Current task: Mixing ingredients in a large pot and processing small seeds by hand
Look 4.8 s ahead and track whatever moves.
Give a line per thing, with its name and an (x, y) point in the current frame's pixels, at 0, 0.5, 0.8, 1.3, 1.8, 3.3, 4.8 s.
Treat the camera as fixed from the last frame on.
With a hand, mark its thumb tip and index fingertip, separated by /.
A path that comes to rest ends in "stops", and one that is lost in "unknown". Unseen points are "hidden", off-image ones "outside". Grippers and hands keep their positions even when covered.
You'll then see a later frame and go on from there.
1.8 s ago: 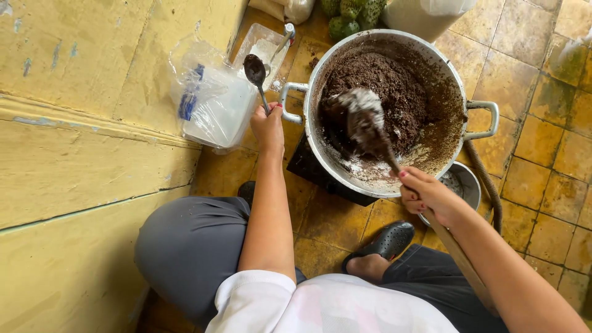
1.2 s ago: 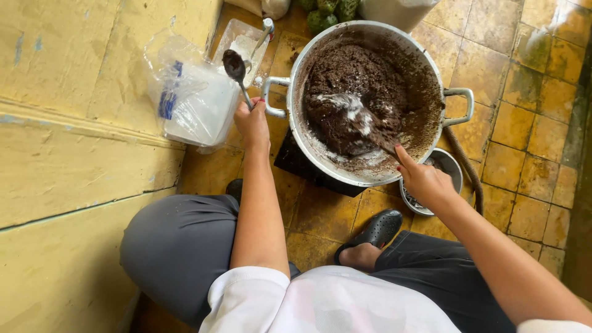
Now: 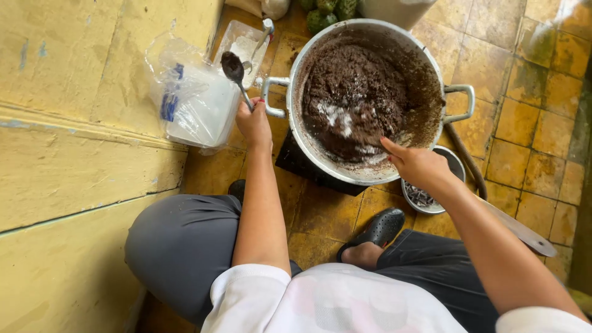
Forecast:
long wooden stirring paddle: (444, 180) (431, 172) (471, 168) (480, 168) (480, 178) (443, 183) (464, 180)
right hand: (395, 157)/(388, 141) (386, 150)/(380, 134) (423, 151)/(417, 135) (448, 166)/(441, 149) (444, 182)/(438, 162) (420, 179)/(415, 154) (427, 165)/(416, 147)

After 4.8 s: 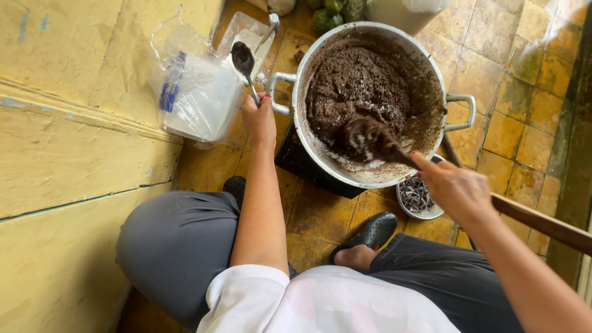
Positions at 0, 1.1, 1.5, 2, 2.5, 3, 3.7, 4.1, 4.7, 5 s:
long wooden stirring paddle: (462, 185) (470, 194) (474, 173) (471, 186) (458, 166) (460, 144) (462, 169) (470, 196) (467, 185) (462, 195)
right hand: (427, 169)/(417, 150) (440, 186)/(417, 163) (452, 168)/(449, 149) (439, 170)/(438, 154) (432, 149)/(418, 141) (423, 130)/(421, 119) (418, 145)/(411, 135) (432, 175)/(421, 164) (425, 172)/(416, 158) (424, 176)/(411, 160)

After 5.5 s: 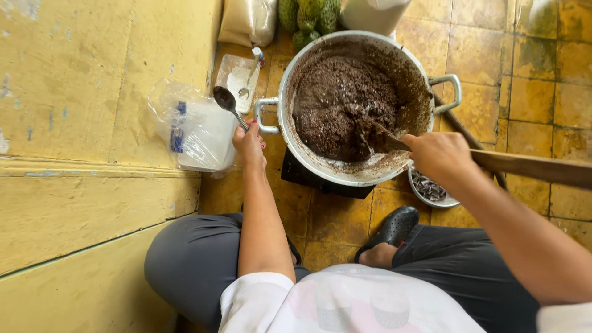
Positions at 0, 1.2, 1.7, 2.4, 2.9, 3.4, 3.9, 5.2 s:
long wooden stirring paddle: (467, 157) (406, 182) (411, 186) (418, 148) (444, 142) (450, 129) (458, 139) (473, 178)
metal spoon coated with brown mixture: (231, 108) (232, 101) (233, 103) (233, 104) (237, 104) (235, 104) (234, 104) (255, 98)
left hand: (255, 122)/(254, 122) (256, 117)/(255, 116) (255, 116)/(254, 116) (255, 117)/(254, 117) (258, 117)/(259, 117) (257, 118)/(258, 116) (256, 117)/(257, 116) (267, 116)/(265, 108)
right hand: (420, 147)/(411, 139) (367, 173)/(370, 171) (390, 143)/(381, 157) (397, 141)/(402, 134) (402, 134)/(408, 129) (402, 118)/(414, 122) (410, 135)/(415, 122) (427, 152)/(427, 149)

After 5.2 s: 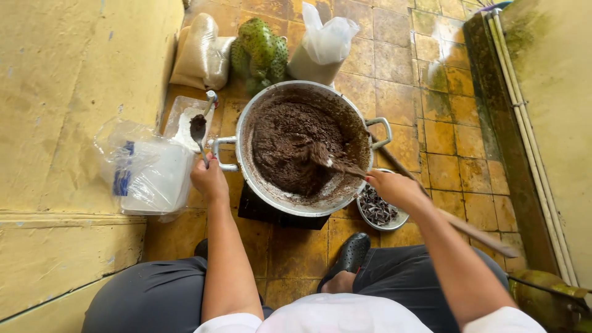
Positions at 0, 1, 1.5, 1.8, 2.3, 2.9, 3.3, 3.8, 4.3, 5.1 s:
long wooden stirring paddle: (407, 199) (396, 196) (385, 173) (412, 175) (422, 186) (353, 210) (385, 205) (378, 175) (401, 162) (408, 167)
metal spoon coated with brown mixture: (200, 141) (192, 143) stops
right hand: (367, 179)/(366, 177) (359, 178)/(356, 172) (351, 160)/(348, 155) (369, 175)/(367, 165) (379, 195)/(376, 178) (319, 184)/(317, 196) (358, 180)/(354, 197) (347, 174)/(355, 172) (361, 166)/(362, 159) (374, 173)/(366, 163)

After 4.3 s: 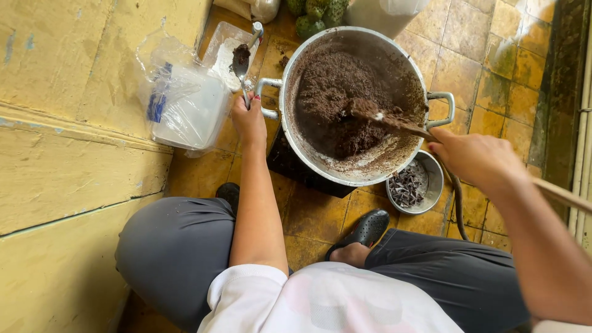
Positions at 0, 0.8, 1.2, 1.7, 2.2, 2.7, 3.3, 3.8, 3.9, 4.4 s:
long wooden stirring paddle: (467, 153) (474, 160) (463, 153) (450, 159) (450, 159) (444, 174) (468, 186) (475, 176) (473, 177) (485, 158)
right hand: (430, 145)/(429, 138) (442, 157)/(433, 144) (409, 144)/(400, 134) (299, 188)/(304, 188) (331, 217)/(322, 221) (415, 167)/(424, 166) (433, 171)/(434, 155) (436, 158)/(436, 148) (437, 159)/(436, 147) (468, 151)/(468, 144)

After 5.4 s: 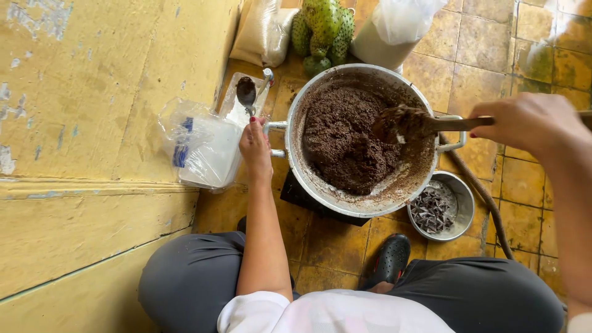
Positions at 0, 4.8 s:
left hand: (254, 120)/(268, 123) (194, 275)/(193, 267)

